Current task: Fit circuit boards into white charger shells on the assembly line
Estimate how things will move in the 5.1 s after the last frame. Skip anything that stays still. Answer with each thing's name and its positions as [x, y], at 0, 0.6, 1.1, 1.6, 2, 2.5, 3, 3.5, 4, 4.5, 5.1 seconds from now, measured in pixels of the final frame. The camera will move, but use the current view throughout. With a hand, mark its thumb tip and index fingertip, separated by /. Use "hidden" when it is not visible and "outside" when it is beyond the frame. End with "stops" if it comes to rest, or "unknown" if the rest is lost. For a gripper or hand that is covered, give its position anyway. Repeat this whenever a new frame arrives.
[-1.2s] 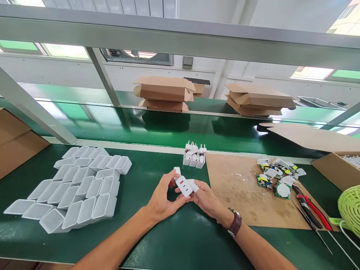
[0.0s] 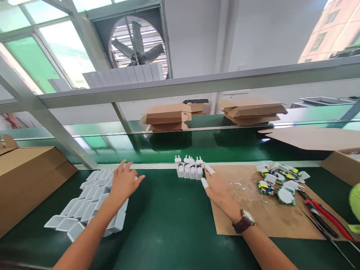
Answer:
white charger shell: hidden [169, 193] [171, 196] [171, 195] [173, 196] [169, 196] [172, 199] [174, 200] [174, 201] [175, 200] [177, 202]
circuit board with plug cap: hidden [256, 180] [253, 178] [187, 201] [186, 202] [189, 187] [182, 193] [180, 197] stops
left hand: [141, 175]/[136, 179] [178, 197]/[174, 193] [176, 201]/[176, 193] [173, 201]/[174, 188] [175, 205]/[173, 181] [177, 205]/[170, 178] [182, 206]/[177, 190] [179, 198]/[177, 188] [177, 198]/[178, 188] [180, 201]/[179, 188] [181, 202]/[181, 190]
right hand: [203, 178]/[201, 164] [261, 190]/[247, 176] [251, 181]/[245, 169] [192, 209]/[184, 188] [195, 207]/[185, 190] [198, 193]/[192, 176] [193, 202]/[186, 184] [192, 205]/[183, 192] [194, 206]/[181, 193] [192, 205]/[181, 190] [186, 207]/[179, 190]

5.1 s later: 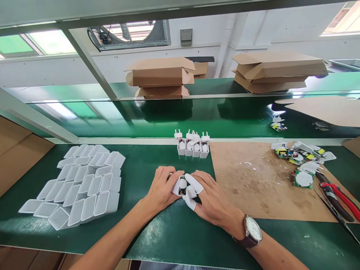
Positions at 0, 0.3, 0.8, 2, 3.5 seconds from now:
white charger with plug cap: [181, 147] [181, 147] [181, 147] [181, 147] [180, 122]
row of white chargers: [196, 147] [196, 147] [196, 147] [196, 147] [192, 122]
white charger shell: [178, 185] [168, 177] [164, 177] [174, 185] [173, 121]
circuit board with plug cap: [184, 185] [181, 176] hidden hidden hidden
left hand: [183, 184]/[183, 172] [181, 181]/[179, 161] [174, 184]/[168, 157] [184, 187]/[173, 164] [180, 128]/[169, 118]
right hand: [191, 193]/[183, 177] [191, 186]/[182, 174] [184, 182]/[176, 180] [185, 172]/[179, 173] [207, 129]/[209, 117]

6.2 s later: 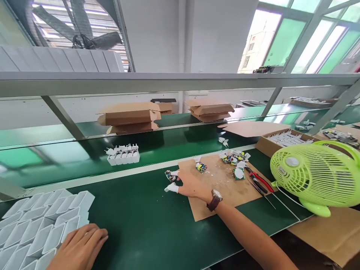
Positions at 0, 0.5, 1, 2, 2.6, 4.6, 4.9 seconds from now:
circuit board with plug cap: [171, 176] [171, 183] [164, 189] [163, 180] [154, 190] hidden [151, 190]
white charger shell: hidden hidden hidden [156, 206] [154, 201] [157, 195] [158, 196]
right hand: [169, 186]/[171, 180] [179, 186]/[172, 182] [167, 198]/[164, 184] [175, 187]/[170, 173] [170, 198]/[161, 182] [172, 195]/[160, 190] [167, 196]/[159, 194]

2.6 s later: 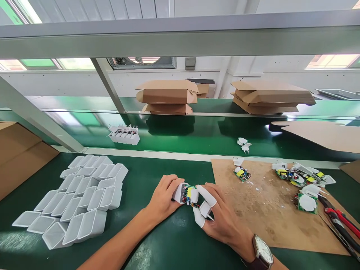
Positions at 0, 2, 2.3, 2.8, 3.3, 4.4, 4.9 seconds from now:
white charger shell: [180, 194] [184, 190] [185, 191] [180, 193] [192, 193] [207, 172] [207, 172]
circuit board with plug cap: [244, 144] [244, 144] [244, 144] [244, 144] [244, 144] [244, 144] [205, 146]
left hand: [181, 192]/[184, 181] [189, 209]/[180, 170] [184, 195]/[182, 184] [181, 194]/[178, 196] [193, 205]/[186, 179] [196, 162]/[194, 152] [185, 139]/[182, 141]
right hand: [202, 203]/[198, 185] [203, 198]/[191, 189] [197, 197]/[189, 194] [194, 198]/[187, 191] [197, 187]/[189, 191] unknown

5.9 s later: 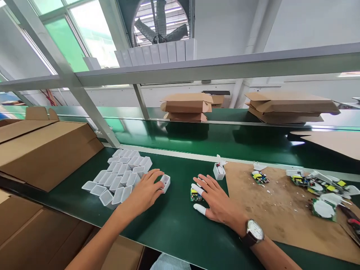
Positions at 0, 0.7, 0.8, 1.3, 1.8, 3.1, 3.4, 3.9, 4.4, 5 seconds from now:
circuit board with plug cap: [196, 194] [205, 194] [205, 193] [206, 175] [205, 178] [208, 178] [208, 178] [206, 178] hidden hidden
white charger shell: [165, 183] [191, 178] [189, 178] [193, 178] [196, 184] [198, 184] [198, 184] [198, 185] [194, 187] [194, 188]
left hand: [157, 187]/[158, 189] [181, 175]/[189, 178] [181, 174]/[188, 176] [191, 186]/[191, 167] [192, 189]/[197, 173] [195, 190]/[196, 169] [195, 190]/[196, 170] [199, 191]/[205, 180] [202, 194]/[202, 173] [200, 188]/[199, 181]
right hand: [199, 202]/[198, 194] [205, 210]/[200, 191] [208, 210]/[202, 189] [217, 191]/[211, 178] [219, 196]/[208, 181] [219, 196]/[208, 185] [219, 195]/[208, 186] [212, 190]/[208, 178] [207, 194]/[199, 185] [207, 193]/[200, 185]

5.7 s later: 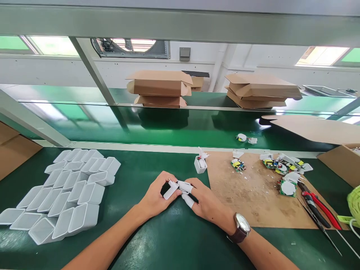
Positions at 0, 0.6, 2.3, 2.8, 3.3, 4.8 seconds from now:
white charger shell: [170, 190] [181, 186] [195, 158] stops
circuit board with plug cap: [242, 138] [242, 138] [242, 138] [240, 134] [216, 215] [186, 200]
white charger shell: hidden hidden hidden hidden [167, 184] [174, 185]
left hand: [178, 190]/[175, 182] [182, 194]/[176, 173] unknown
right hand: [187, 195]/[178, 187] [187, 185]/[181, 183] [228, 155]/[224, 145] [214, 130]/[216, 125] [199, 178]/[193, 174] [199, 200]/[190, 193]

